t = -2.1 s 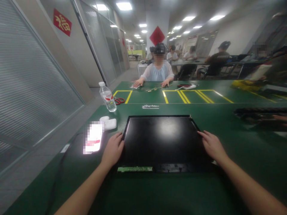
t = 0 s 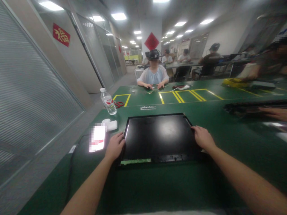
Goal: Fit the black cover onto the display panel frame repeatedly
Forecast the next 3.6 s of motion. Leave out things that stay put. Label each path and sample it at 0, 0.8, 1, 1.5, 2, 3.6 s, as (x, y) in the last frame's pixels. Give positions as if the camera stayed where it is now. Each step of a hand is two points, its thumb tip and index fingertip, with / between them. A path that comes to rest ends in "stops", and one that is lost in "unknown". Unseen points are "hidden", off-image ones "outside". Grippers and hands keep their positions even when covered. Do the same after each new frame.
left hand: (123, 139)/(125, 136) (123, 139)/(125, 135) (123, 139)/(127, 135) (120, 136)/(122, 132) (124, 138)/(119, 132) (130, 140)/(127, 135)

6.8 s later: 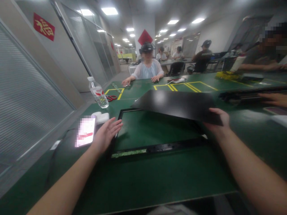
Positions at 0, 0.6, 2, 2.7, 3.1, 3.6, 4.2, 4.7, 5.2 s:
flat black cover panel: hidden (156, 119) (146, 121) (147, 121) (148, 122) (150, 122) (151, 122) stops
left hand: (112, 121)/(116, 118) (113, 126)/(117, 118) (113, 127)/(113, 115) (113, 127)/(115, 116) (114, 128)/(115, 115) (117, 130)/(119, 120) (120, 130)/(120, 123) (121, 130)/(120, 123) (122, 130)/(122, 122)

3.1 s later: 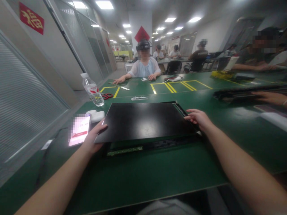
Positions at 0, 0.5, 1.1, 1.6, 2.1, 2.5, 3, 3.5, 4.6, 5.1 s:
left hand: (109, 126)/(110, 113) (112, 128)/(115, 118) (116, 128)/(115, 121) (116, 128)/(116, 121) (118, 128)/(118, 120) (117, 129)/(117, 120) (117, 127)/(118, 121) (115, 129)/(115, 122) stops

